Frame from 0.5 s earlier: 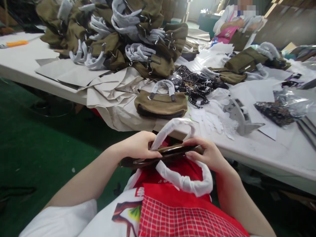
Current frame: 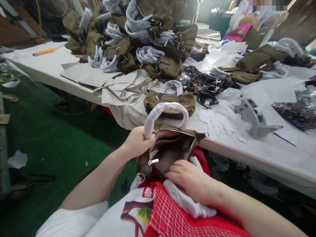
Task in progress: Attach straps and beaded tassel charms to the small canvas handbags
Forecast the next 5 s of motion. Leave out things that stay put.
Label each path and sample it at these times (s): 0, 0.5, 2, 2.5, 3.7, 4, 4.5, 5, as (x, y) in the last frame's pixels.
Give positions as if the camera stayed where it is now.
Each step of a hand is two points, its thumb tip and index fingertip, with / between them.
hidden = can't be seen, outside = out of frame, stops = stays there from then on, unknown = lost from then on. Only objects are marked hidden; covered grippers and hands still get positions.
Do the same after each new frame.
olive canvas handbag with white-wrapped handles: (169, 151) (179, 141) (184, 151) (184, 149) (176, 147) stops
left hand: (153, 136)/(153, 142) (227, 203)/(232, 178) (170, 133)/(167, 128) (171, 133)/(170, 129) (169, 131)/(169, 126) (163, 132)/(168, 129) (163, 131)/(168, 127) (162, 131)/(167, 126)
right hand: (172, 184)/(169, 186) (185, 130)/(174, 122) (165, 147)/(164, 149) (166, 144)/(167, 150) (169, 145)/(168, 145) (173, 145)/(172, 146) (199, 117)/(196, 119) (199, 118)/(204, 122)

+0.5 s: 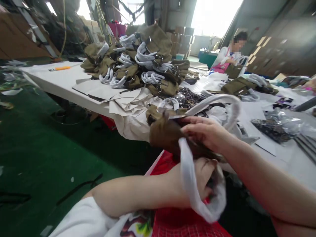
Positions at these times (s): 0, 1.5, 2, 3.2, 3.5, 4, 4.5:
olive canvas handbag with white-wrapped handles: (178, 140) (181, 155) (181, 154) (174, 151) stops
left hand: (216, 187)/(218, 168) (169, 139)/(166, 135) (170, 139)/(169, 136) (168, 137)/(168, 133) (163, 138)/(167, 136) stops
right hand: (182, 129)/(174, 125) (164, 153)/(163, 155) (165, 150)/(166, 156) (168, 150)/(167, 150) (172, 148)/(171, 150) (193, 127)/(191, 129) (194, 128)/(198, 132)

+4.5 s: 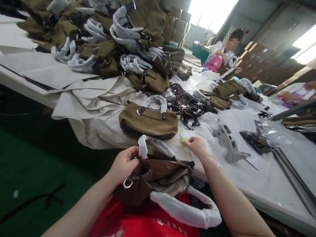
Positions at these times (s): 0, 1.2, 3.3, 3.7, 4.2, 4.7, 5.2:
olive canvas handbag with white-wrapped handles: (153, 182) (156, 189) (163, 206) (175, 198) (179, 198) (171, 203) (162, 208)
left hand: (139, 161)/(146, 154) (147, 170)/(152, 159) (172, 174)/(165, 183) (186, 174)/(179, 182) (187, 173)/(180, 180) (189, 181)/(188, 188) (183, 178)/(182, 183)
right hand: (182, 141)/(186, 145) (149, 177)/(147, 177) (156, 180)/(152, 178) (219, 172)/(216, 168) (241, 185)/(239, 186) (230, 197)/(233, 204) (225, 177)/(227, 173)

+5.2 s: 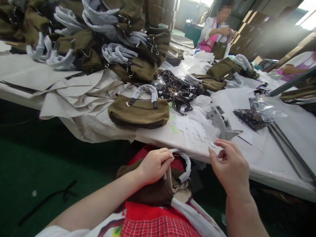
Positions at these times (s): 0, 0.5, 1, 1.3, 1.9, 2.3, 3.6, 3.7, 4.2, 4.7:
olive canvas handbag with white-wrapped handles: (154, 186) (155, 184) (155, 183) (154, 183) (154, 182) (157, 176) (163, 158) (161, 160) (154, 167) (148, 162)
coiled dark brown strap: hidden hidden hidden hidden hidden hidden (185, 99) (187, 97) (155, 117) (154, 116)
left hand: (173, 159)/(174, 164) (167, 153)/(171, 161) (167, 151)/(170, 160) (167, 151)/(170, 160) (166, 152)/(169, 158) (162, 142)/(163, 148) (189, 107)/(183, 103) (189, 101)/(184, 100) (144, 123)/(152, 116) (151, 127)/(148, 127)
right hand: (212, 153)/(213, 149) (179, 157)/(177, 162) (179, 163)/(176, 169) (179, 163)/(175, 169) (172, 161)/(171, 169) (166, 154)/(161, 153) (183, 148)/(176, 152) (181, 147)/(175, 152) (169, 140)/(165, 146) (157, 134)/(156, 141)

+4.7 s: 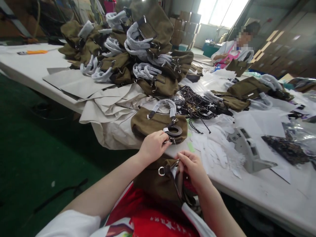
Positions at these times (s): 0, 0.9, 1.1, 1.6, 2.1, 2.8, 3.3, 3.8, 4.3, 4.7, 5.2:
olive canvas handbag with white-wrapped handles: (165, 182) (161, 177) (160, 174) (164, 173) (167, 174) (168, 175) (170, 173) (169, 173) stops
left hand: (170, 144)/(167, 143) (162, 153)/(165, 149) (153, 152)/(163, 145) (170, 147)/(170, 156) (178, 156)/(180, 151) (182, 158)/(183, 159) (182, 154)/(186, 157) (182, 154)/(185, 158) (183, 154)/(185, 157) (182, 154)/(192, 146) (180, 158)/(195, 153)
right hand: (177, 153)/(175, 159) (173, 150)/(175, 150) (177, 160)/(178, 152) (180, 159)/(178, 159) (185, 158)/(186, 158) (187, 159)/(186, 159) (187, 157)/(186, 157) (187, 157)/(186, 156) (187, 157)/(185, 156) (185, 154)/(183, 157) (182, 155)/(181, 157)

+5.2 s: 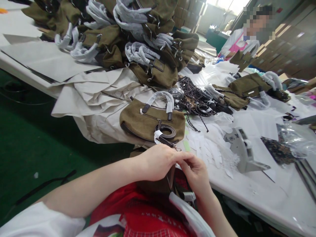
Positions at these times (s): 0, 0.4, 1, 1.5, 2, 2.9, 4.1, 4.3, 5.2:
olive canvas handbag with white-wrapped handles: (162, 183) (160, 183) (152, 178) (147, 193) (153, 192) (152, 176) (155, 176) stops
coiled dark brown strap: (166, 132) (166, 132) (171, 136) (162, 187) hidden hidden hidden hidden hidden
beaded tassel charm: hidden hidden hidden hidden hidden hidden (197, 195) (197, 193) (189, 190)
left hand: (176, 163)/(193, 158) (175, 161)/(190, 154) (158, 199)/(164, 193) (152, 215)/(147, 216) (166, 226)/(150, 225) (152, 148)/(144, 153) (190, 200)/(191, 190) (191, 199)/(189, 188) (183, 193)/(188, 174)
right hand: (179, 159)/(176, 161) (178, 159)/(176, 162) (166, 143)/(167, 141) (164, 193)/(158, 195) (153, 197)/(156, 187) (192, 153)/(189, 153) (209, 198)/(200, 202) (207, 196)/(199, 200) (190, 201)/(187, 190)

